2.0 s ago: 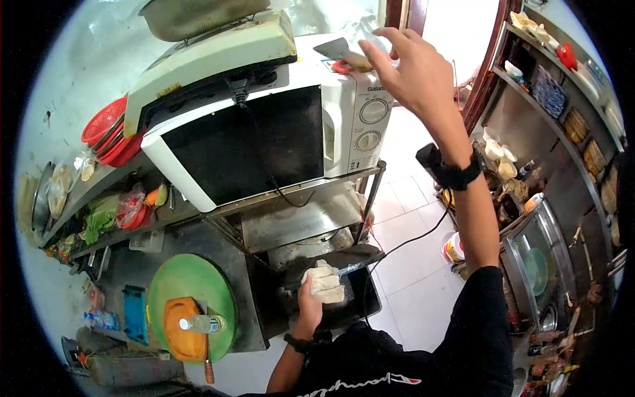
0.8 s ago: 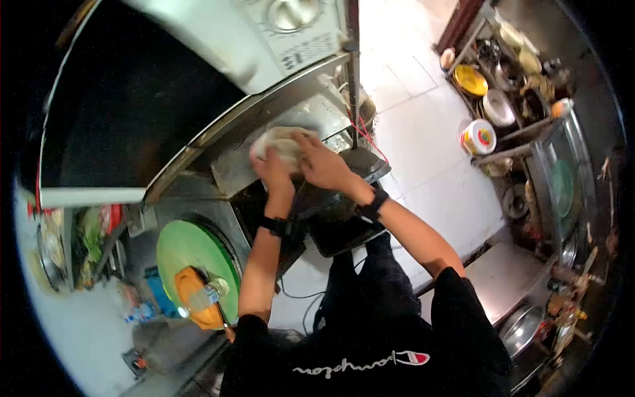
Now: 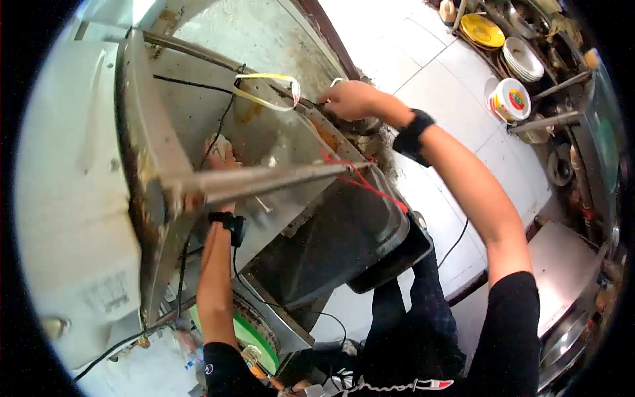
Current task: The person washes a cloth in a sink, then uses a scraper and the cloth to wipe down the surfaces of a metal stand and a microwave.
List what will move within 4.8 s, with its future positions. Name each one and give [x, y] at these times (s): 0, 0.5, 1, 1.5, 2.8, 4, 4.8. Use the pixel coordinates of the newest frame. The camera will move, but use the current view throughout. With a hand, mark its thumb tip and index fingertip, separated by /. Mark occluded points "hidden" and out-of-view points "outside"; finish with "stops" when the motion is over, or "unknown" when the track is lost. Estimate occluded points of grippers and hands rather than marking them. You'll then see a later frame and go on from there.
off-white cleaning cloth: [218, 150] [236, 117] [264, 120] [236, 84] [252, 105] [262, 253] outside
yellow and white plastic loop: [270, 91] [258, 95] [212, 68] hidden hidden [484, 243] hidden
left hand: [230, 145]/[214, 142] [241, 128]/[237, 123] [258, 134]/[253, 118] [232, 98]/[224, 85] [242, 118]/[246, 99] [248, 267]/[246, 257] outside/[241, 395]
right hand: [327, 106]/[324, 105] [263, 97]/[268, 89] [215, 79]/[211, 81] [254, 89]/[241, 72] [269, 93]/[262, 90] [488, 224]/[471, 214] outside

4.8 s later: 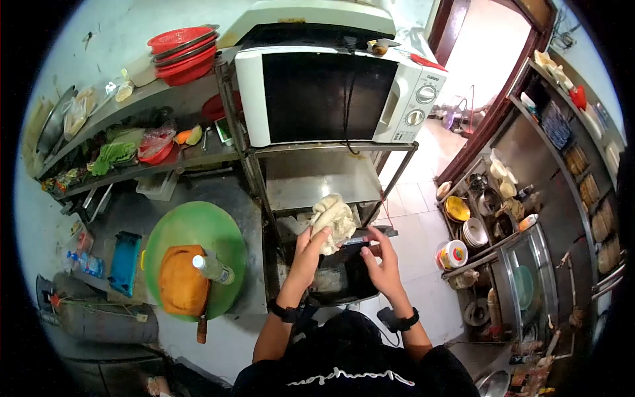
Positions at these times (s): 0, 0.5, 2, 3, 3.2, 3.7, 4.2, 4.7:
off-white cleaning cloth: [333, 221] [318, 235] [305, 214] [323, 234] [327, 236] [311, 233] [321, 241] [355, 251]
left hand: [326, 227]/[333, 220] [325, 248]/[315, 238] [270, 205]/[274, 208] [303, 216]/[306, 214] [308, 211]/[310, 213] [315, 240]/[313, 232] [309, 239]/[312, 226] [340, 294]/[348, 279]
right hand: [364, 250]/[369, 230] [336, 249]/[332, 221] [338, 185]/[336, 180] [348, 223]/[347, 214] [348, 218]/[345, 223] [321, 262]/[326, 243] [329, 268]/[328, 260] [357, 257]/[353, 249]

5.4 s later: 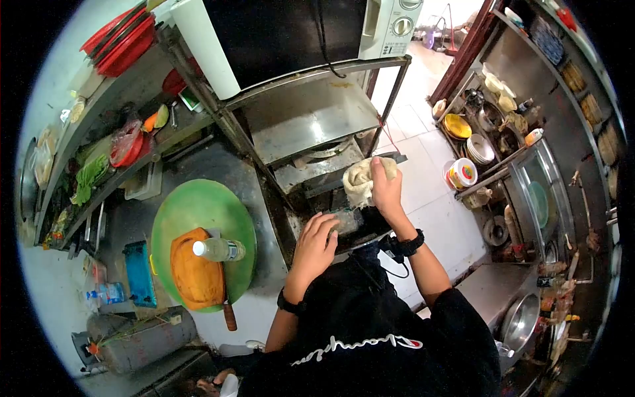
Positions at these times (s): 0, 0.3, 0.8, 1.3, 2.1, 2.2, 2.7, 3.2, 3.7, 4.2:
off-white cleaning cloth: [363, 182] [343, 181] [318, 179] [323, 150] [262, 146] [260, 147] [281, 164] [310, 171] [343, 172] [324, 181]
left hand: [336, 233]/[337, 221] [339, 222]/[323, 195] [305, 189]/[301, 176] [305, 163]/[305, 154] [264, 167]/[258, 166] [264, 167]/[258, 167] [265, 167]/[256, 167] [275, 166]/[283, 157] [323, 171]/[307, 157] [293, 175]/[289, 171]
right hand: [376, 159]/[370, 172] [349, 180]/[344, 176] [351, 214]/[342, 174] [329, 144]/[321, 130] [263, 144]/[256, 137] [263, 147]/[256, 142] [290, 158]/[281, 155] [312, 150]/[303, 147] [350, 156]/[339, 142] [335, 160]/[321, 147]

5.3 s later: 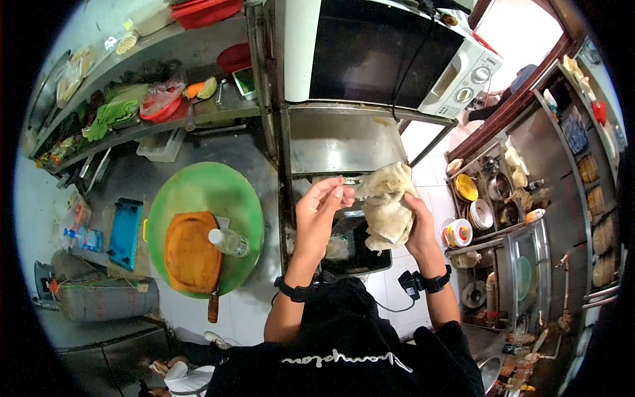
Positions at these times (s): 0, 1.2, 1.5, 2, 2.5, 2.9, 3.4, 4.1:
off-white cleaning cloth: [388, 204] [407, 229] [413, 235] [420, 248] [412, 242] [412, 263] [425, 232] [405, 251]
left hand: [341, 190]/[345, 181] [362, 215]/[366, 206] [376, 225]/[375, 204] [388, 249]/[398, 205] [384, 253]/[396, 234] [390, 255]/[398, 248] [395, 250]/[401, 242] [371, 272]/[376, 271]
right hand: [407, 194]/[394, 178] [425, 221]/[415, 206] [432, 227]/[421, 212] [400, 268]/[424, 246] [405, 253]/[414, 253] [414, 259]/[422, 258] [417, 249]/[430, 249] [406, 262]/[417, 258]

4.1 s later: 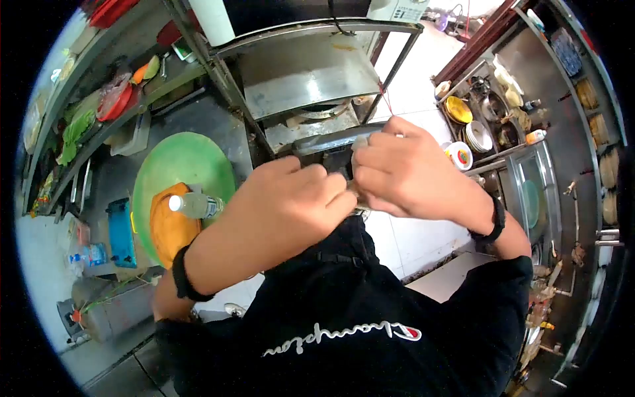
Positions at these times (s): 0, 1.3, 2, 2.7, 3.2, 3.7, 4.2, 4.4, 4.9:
off-white cleaning cloth: [361, 174] [388, 197] [378, 168] [380, 175] [342, 181] [335, 204] [329, 180] [327, 184] [319, 182]
left hand: [321, 206]/[325, 204] [328, 175]/[338, 161] [341, 167]/[342, 158] [340, 168]/[340, 157] [341, 199]/[335, 178] [323, 203]/[324, 184] [315, 192]/[322, 173] [310, 190]/[314, 177] [294, 178]/[303, 169]
right hand: [368, 188]/[381, 181] [393, 182]/[407, 182] [380, 172]/[395, 169] [376, 173]/[388, 171] [334, 163]/[341, 162] [340, 181]/[338, 176] [347, 188]/[351, 165] [348, 189]/[354, 165] [345, 185]/[344, 168]

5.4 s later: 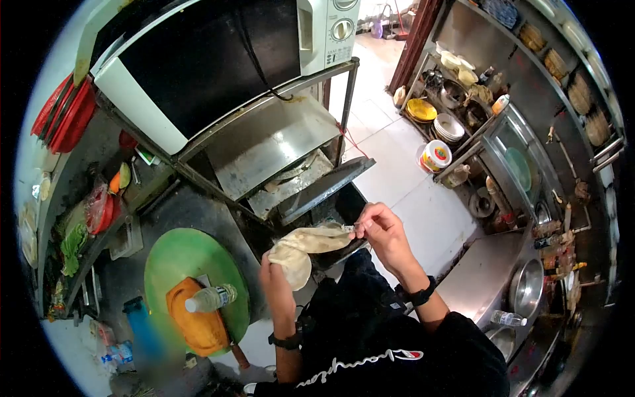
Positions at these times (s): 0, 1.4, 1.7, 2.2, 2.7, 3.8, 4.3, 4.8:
off-white cleaning cloth: [303, 250] [339, 224] [326, 239] [320, 261] [306, 238] [348, 212] [338, 179] [267, 150]
left hand: [277, 260]/[280, 247] [327, 253]/[316, 229] [320, 243]/[313, 226] [302, 237]/[302, 251] [284, 236]/[290, 222] [340, 208]/[332, 202] [342, 190]/[330, 189] [268, 148]/[250, 142]
right hand: [363, 220]/[362, 220] [347, 242]/[343, 232] [351, 239]/[339, 223] [332, 261]/[330, 231] [336, 246]/[330, 241] [357, 218]/[356, 210] [359, 181]/[353, 159] [378, 159]/[374, 150]

